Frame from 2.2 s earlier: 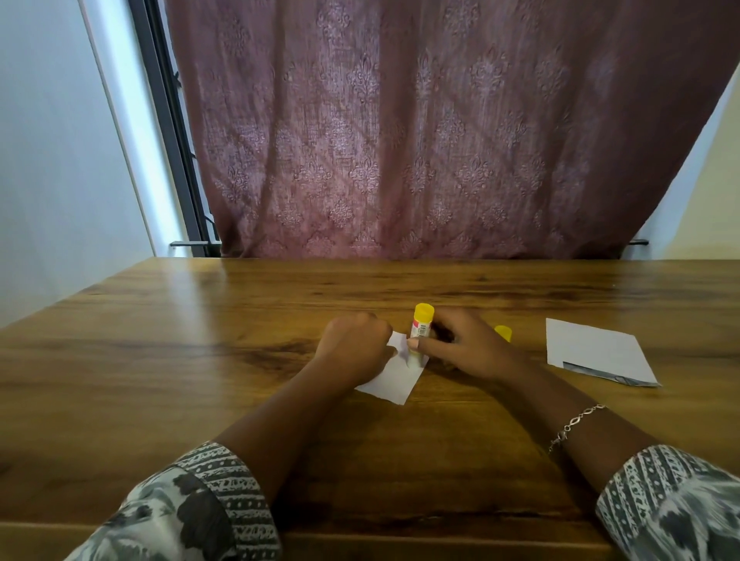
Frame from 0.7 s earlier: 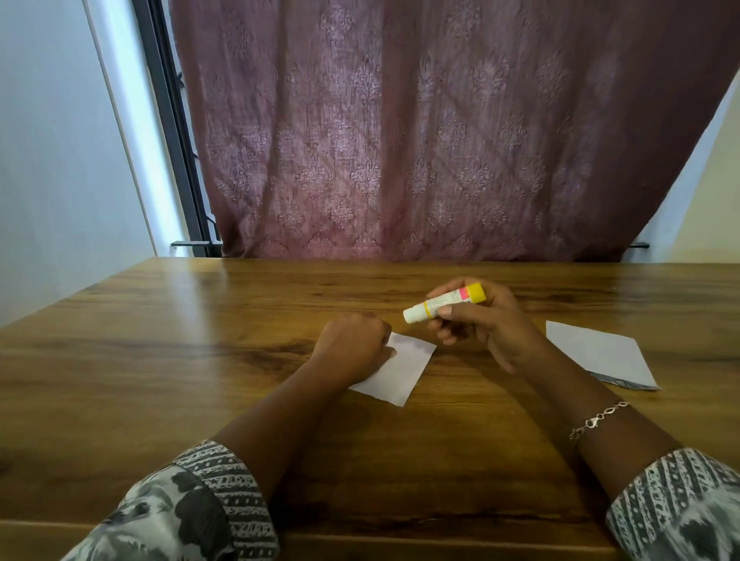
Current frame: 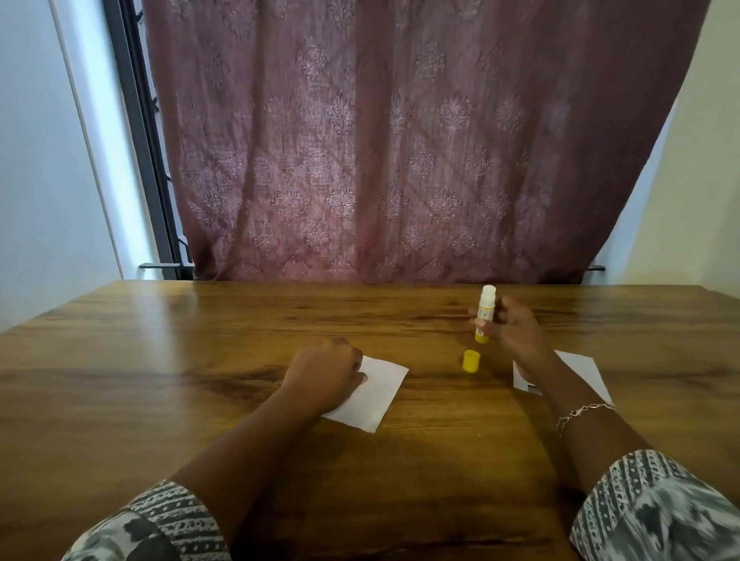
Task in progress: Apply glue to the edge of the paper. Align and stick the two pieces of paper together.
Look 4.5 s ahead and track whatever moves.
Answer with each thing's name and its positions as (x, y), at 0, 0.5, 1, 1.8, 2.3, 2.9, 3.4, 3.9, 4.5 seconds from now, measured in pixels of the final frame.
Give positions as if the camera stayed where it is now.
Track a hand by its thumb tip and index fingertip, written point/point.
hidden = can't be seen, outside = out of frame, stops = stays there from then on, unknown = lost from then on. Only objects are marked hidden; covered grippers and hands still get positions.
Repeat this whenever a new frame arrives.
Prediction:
glue stick: (486, 313) (473, 328) (469, 307) stops
white paper piece: (368, 393) (368, 393) (368, 393) (368, 393) (368, 393) (368, 393) (368, 393) (350, 393) (336, 383)
white paper piece with dark strip: (575, 374) (575, 374) (575, 374) (560, 372) (579, 265) (379, 296) (376, 336) (400, 329) (384, 347)
left hand: (372, 364)/(363, 355) (371, 365)/(362, 355) (370, 364)/(362, 355) (370, 363)/(363, 355) (371, 337)/(368, 323) (353, 320)/(356, 319) (354, 331)/(355, 329) (351, 366)/(313, 375) (340, 348)/(331, 347)
right hand: (473, 322)/(477, 301) (464, 340)/(470, 316) (532, 329)/(524, 320) (562, 364)/(576, 356) (584, 269)/(593, 265) (391, 342)/(390, 330) (426, 301)/(427, 277) (449, 298)/(442, 292) (432, 307)/(426, 307)

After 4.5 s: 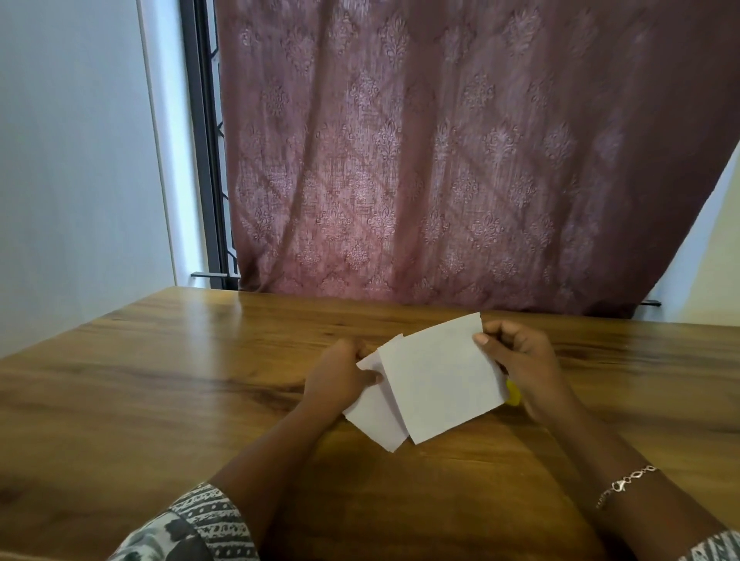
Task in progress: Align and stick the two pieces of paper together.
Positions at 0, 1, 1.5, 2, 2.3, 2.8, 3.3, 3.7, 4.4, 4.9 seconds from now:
white paper piece: (377, 405) (385, 355) (385, 355) (388, 356) hidden hidden hidden hidden hidden hidden
white paper piece with dark strip: (444, 377) (426, 396) (427, 392) (429, 391) (439, 367) (440, 357) (440, 350) (438, 353) (429, 357) (422, 358)
left hand: (378, 369)/(368, 367) (408, 361)/(406, 357) (407, 357)/(406, 354) (413, 358)/(412, 353) (392, 343)/(402, 339) (393, 328)/(401, 330) (382, 326)/(393, 326) (387, 332)/(394, 334) (387, 327)/(389, 328) (383, 327)/(385, 327)
right hand: (473, 334)/(468, 335) (448, 348)/(446, 338) (449, 347)/(447, 340) (448, 347)/(450, 344) (472, 339)/(472, 335) (475, 338)/(475, 334) (478, 336)/(480, 336) (477, 338)/(478, 337) (469, 340)/(471, 338) (467, 336)/(470, 335)

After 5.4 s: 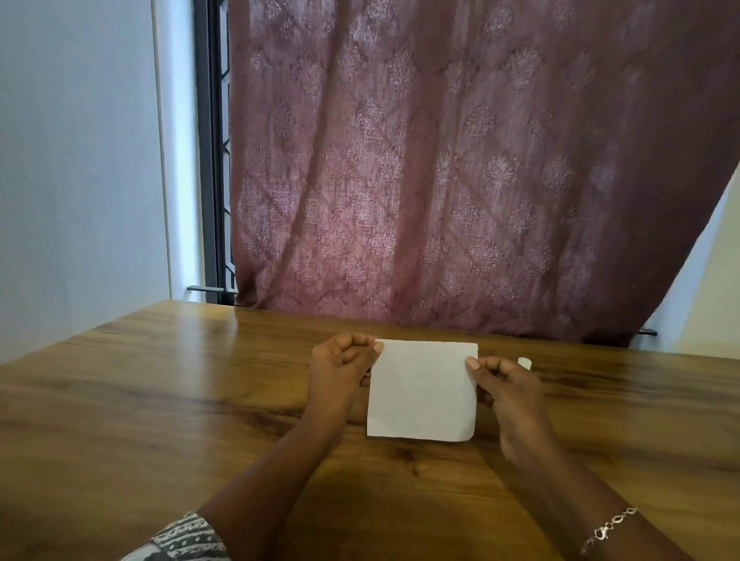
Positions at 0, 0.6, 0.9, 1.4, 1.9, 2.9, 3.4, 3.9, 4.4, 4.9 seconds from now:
white paper piece with dark strip: (423, 390) (396, 391) (395, 392) (393, 389) (392, 367) (392, 370) (410, 385) (418, 383) (405, 388) (384, 357)
left hand: (379, 343)/(381, 343) (376, 340)/(380, 340) (378, 339)/(383, 339) (385, 340)/(386, 341) (363, 328)/(369, 332) (349, 327)/(352, 327) (420, 329)/(414, 334) (436, 320)/(430, 327) (418, 321)/(417, 326) (379, 294)/(378, 299)
right hand: (468, 358)/(463, 365) (385, 336)/(378, 332) (387, 337)/(382, 340) (389, 340)/(386, 349) (411, 335)/(406, 340) (440, 333)/(439, 335) (430, 332)/(426, 341) (440, 329)/(435, 328) (425, 340)/(422, 340) (432, 357)/(431, 357)

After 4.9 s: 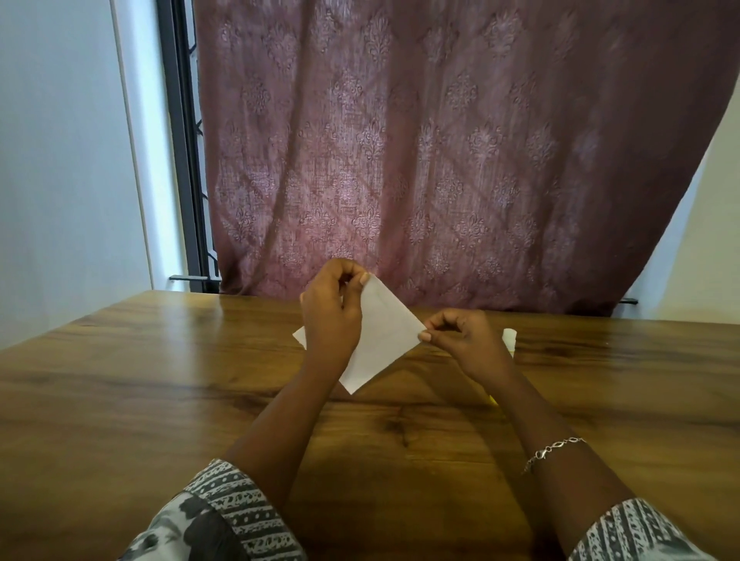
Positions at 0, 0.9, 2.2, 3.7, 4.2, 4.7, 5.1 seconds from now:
white paper piece with dark strip: (370, 333) (410, 350) (384, 328) (404, 355) (386, 344) (393, 342) (390, 387)
left hand: (363, 270)/(362, 276) (419, 308)/(417, 307) (366, 271)/(364, 281) (411, 300)/(412, 309) (390, 288)/(389, 290) (364, 331)/(342, 308) (365, 378)/(357, 360)
right hand: (418, 332)/(418, 332) (423, 310)/(424, 314) (418, 324)/(416, 319) (418, 318)/(417, 318) (412, 337)/(423, 342) (420, 345)/(424, 350) (410, 380)/(411, 361)

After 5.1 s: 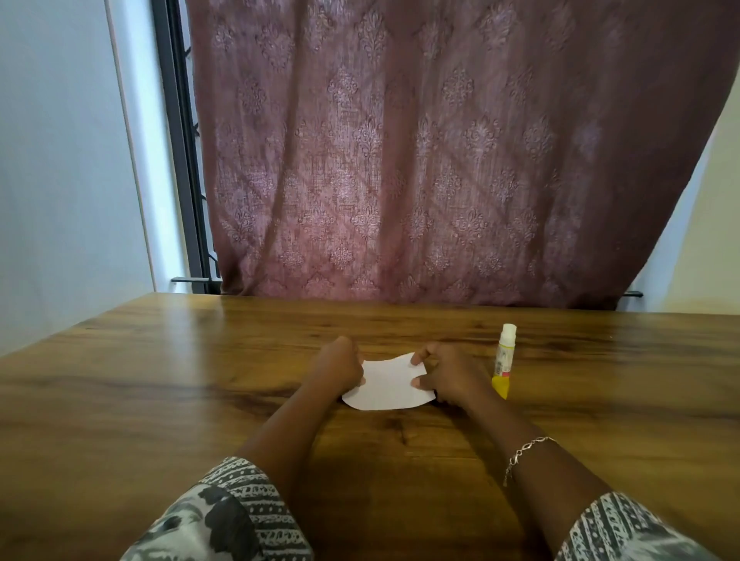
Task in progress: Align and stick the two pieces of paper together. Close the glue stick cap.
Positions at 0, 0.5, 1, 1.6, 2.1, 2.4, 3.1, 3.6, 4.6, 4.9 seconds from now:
glue stick: (504, 354) (504, 354) (504, 354) (504, 352) (418, 332) (409, 330) (411, 321) (408, 326) stops
left hand: (365, 376)/(357, 358) (390, 398)/(363, 364) (399, 348)/(371, 332) (404, 348)/(379, 331) (426, 336)/(425, 322) (420, 330)/(430, 315) (420, 323)/(430, 312) (420, 329)/(426, 319) (429, 343)/(425, 332) (431, 344)/(423, 332)
right hand: (410, 376)/(410, 358) (395, 389)/(409, 373) (536, 290)/(534, 296) (500, 366)/(495, 350) (413, 346)/(406, 329) (404, 352)/(398, 325) (400, 358)/(400, 313) (398, 364)/(396, 322) (395, 387)/(391, 337) (405, 380)/(391, 342)

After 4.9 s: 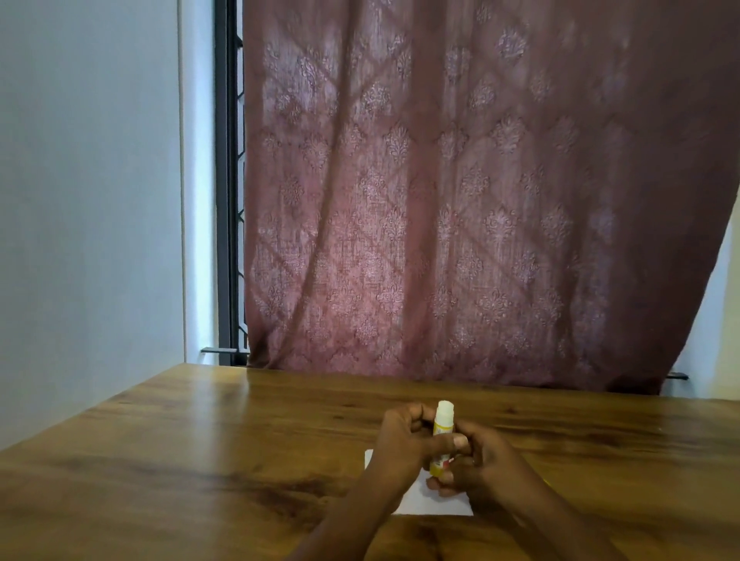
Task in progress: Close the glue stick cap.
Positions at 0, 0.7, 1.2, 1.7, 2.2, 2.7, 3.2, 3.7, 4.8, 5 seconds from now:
left hand: (463, 441)/(454, 426) (455, 428)/(455, 419) (458, 429)/(456, 418) (457, 427)/(457, 416) (457, 430)/(455, 418) stops
right hand: (438, 481)/(421, 435) (427, 477)/(420, 428) (429, 483)/(423, 430) (426, 476)/(423, 433) (426, 474)/(425, 441) (428, 477)/(426, 444) (431, 476)/(428, 444) (436, 481)/(428, 457) (437, 489)/(427, 462) (434, 478)/(423, 449)

